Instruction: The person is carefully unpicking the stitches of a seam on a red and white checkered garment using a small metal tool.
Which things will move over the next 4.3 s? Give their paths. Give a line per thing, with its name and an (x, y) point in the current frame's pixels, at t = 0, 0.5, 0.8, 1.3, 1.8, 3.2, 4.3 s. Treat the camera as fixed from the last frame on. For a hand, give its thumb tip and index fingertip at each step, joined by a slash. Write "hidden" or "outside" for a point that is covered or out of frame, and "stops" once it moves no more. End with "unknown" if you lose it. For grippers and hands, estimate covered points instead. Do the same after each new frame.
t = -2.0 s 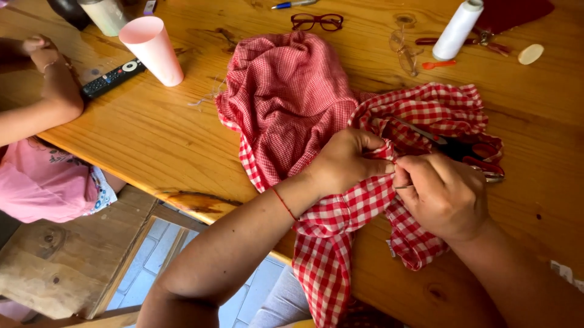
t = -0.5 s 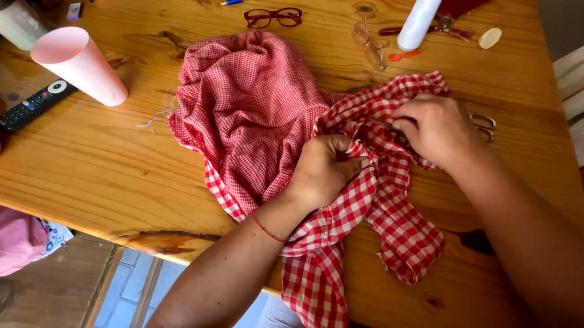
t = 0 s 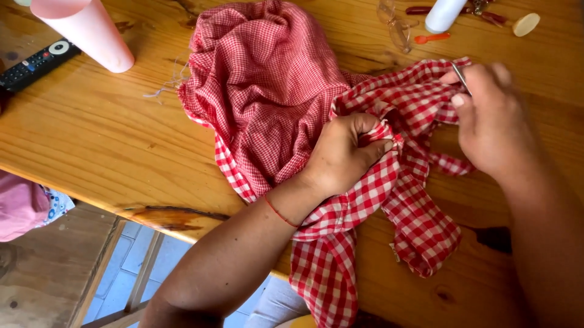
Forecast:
large scissors with black and red handles: (471, 96) (450, 142) (444, 141) (468, 151) (459, 159) (458, 166) (446, 144)
left hand: (393, 142)/(379, 152) (398, 142)/(393, 146) (400, 142)/(394, 147) (382, 139)/(383, 146) (379, 140)/(381, 147) (376, 144)/(380, 155) (402, 145)/(397, 141)
right hand: (460, 97)/(450, 79) (408, 136)/(408, 132) (408, 132)/(412, 143) (451, 151)/(431, 146) (411, 140)/(420, 155) (403, 148)/(418, 161) (419, 141)/(409, 147)

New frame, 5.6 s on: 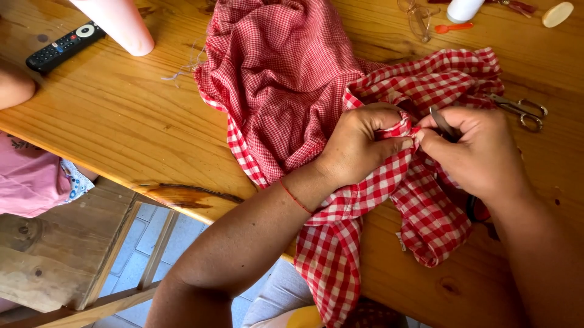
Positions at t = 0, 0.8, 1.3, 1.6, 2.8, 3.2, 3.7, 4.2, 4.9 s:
large scissors with black and red handles: (451, 137) (485, 155) (482, 158) (482, 157) (457, 138) (468, 133) (465, 137) (487, 158) (481, 162)
left hand: (420, 139)/(400, 147) (408, 134)/(407, 135) (410, 135)/(407, 137) (409, 134)/(407, 138) (418, 142)/(414, 141) (419, 138)/(407, 128) (421, 141)/(417, 142) (402, 132)/(386, 142) (401, 134)/(385, 142)
right hand: (423, 132)/(414, 133) (431, 135)/(435, 137) (425, 140)/(435, 142) (424, 140)/(432, 137) (427, 135)/(421, 134) (434, 126)/(428, 128) (430, 127)/(424, 133) (433, 138)/(430, 138) (426, 143)/(433, 140)

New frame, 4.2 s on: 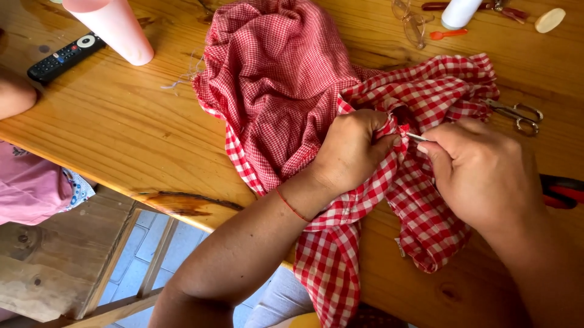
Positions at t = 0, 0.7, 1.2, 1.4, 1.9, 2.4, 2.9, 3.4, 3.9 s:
large scissors with black and red handles: (482, 163) (477, 166) (477, 167) (492, 160) (460, 139) (457, 142) (455, 141) (484, 159) (480, 162)
left hand: (398, 138)/(382, 148) (397, 140)/(381, 148) (400, 140)/(381, 149) (401, 139)/(388, 147) (412, 140)/(412, 131) (414, 144)/(409, 145) (413, 149)/(418, 143) (404, 135)/(400, 141) (404, 136)/(397, 145)
right hand: (429, 144)/(426, 143) (422, 148)/(429, 145) (427, 144)/(431, 151) (434, 131)/(437, 134) (420, 136)/(418, 138) (419, 138)/(417, 136) (416, 138)/(426, 146) (432, 139)/(427, 135) (424, 143)/(428, 145)

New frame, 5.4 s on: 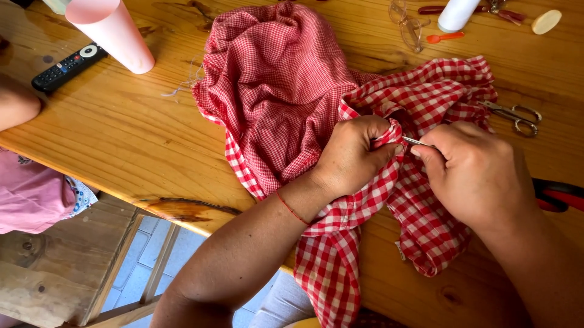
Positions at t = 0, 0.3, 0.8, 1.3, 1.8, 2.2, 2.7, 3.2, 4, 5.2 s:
large scissors with black and red handles: (479, 167) (479, 167) (459, 147) (457, 148) (453, 149) (496, 153) (482, 165) stops
left hand: (402, 146)/(398, 150) (403, 146)/(393, 153) (410, 148)/(407, 146) (409, 151)/(390, 149) (416, 155)/(424, 149) (409, 144)/(397, 150) (405, 140)/(401, 147) (405, 141)/(403, 147) (404, 141)/(396, 150) (404, 143)/(398, 154)
right hand: (419, 147)/(432, 152) (419, 149)/(426, 150) (415, 147)/(417, 122) (419, 146)/(419, 144) (418, 144)/(419, 156) (443, 136)/(451, 79) (424, 145)/(433, 151) (421, 151)/(433, 152) (426, 143)/(431, 152) (421, 147)/(440, 155)

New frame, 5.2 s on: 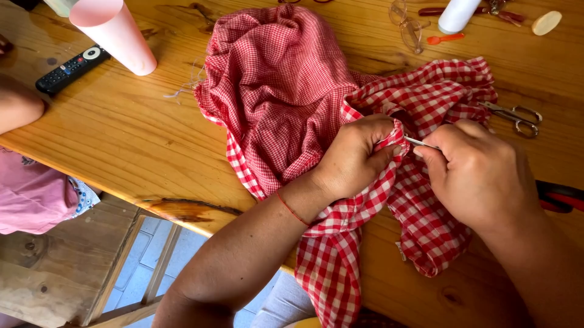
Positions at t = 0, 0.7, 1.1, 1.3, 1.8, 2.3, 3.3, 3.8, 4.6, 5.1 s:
large scissors with black and red handles: (480, 167) (478, 168) (463, 144) (466, 146) (449, 150) (454, 144) (479, 166) (480, 165) (466, 142) (460, 143)
left hand: (405, 144)/(398, 155) (400, 146)/(403, 153) (404, 146)/(414, 136) (404, 143)/(409, 142) (415, 152)/(395, 147) (414, 154)/(417, 151) (404, 140)/(400, 144) (400, 144)/(397, 149) (407, 145)/(396, 144) (413, 150)/(413, 149)
right hand: (421, 148)/(440, 156) (423, 153)/(436, 155) (420, 146)/(427, 125) (424, 140)/(428, 132) (423, 148)/(418, 144) (421, 142)/(428, 138) (427, 148)/(427, 144) (432, 148)/(439, 163) (429, 136)/(433, 138) (428, 140)/(424, 136)

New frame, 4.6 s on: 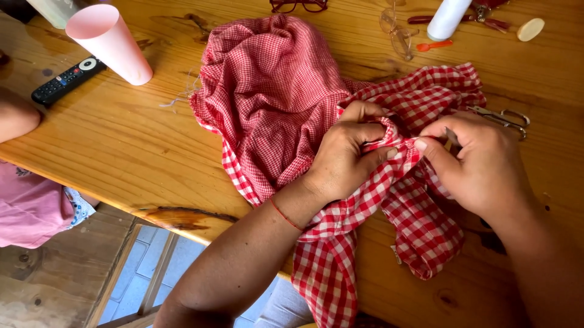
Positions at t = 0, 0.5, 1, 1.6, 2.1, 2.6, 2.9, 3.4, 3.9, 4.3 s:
large scissors with black and red handles: (455, 146) (450, 147) (487, 159) (471, 173) (470, 172) (467, 148) (454, 146) (447, 152) (447, 146) (447, 143)
left hand: (398, 150)/(388, 149) (404, 155)/(404, 154) (395, 149)/(387, 150) (393, 149)/(390, 148) (396, 150)/(389, 151) (395, 149)/(387, 154) (398, 149)/(396, 140) (414, 149)/(377, 146) (401, 145)/(394, 146) (403, 156)/(397, 154)
right hand: (419, 140)/(423, 143) (418, 145)/(414, 140) (453, 143)/(427, 106) (417, 155)/(421, 155) (414, 155)/(423, 154) (432, 135)/(437, 133) (417, 139)/(418, 142) (417, 144)/(415, 143) (418, 137)/(417, 138) (425, 142)/(430, 126)

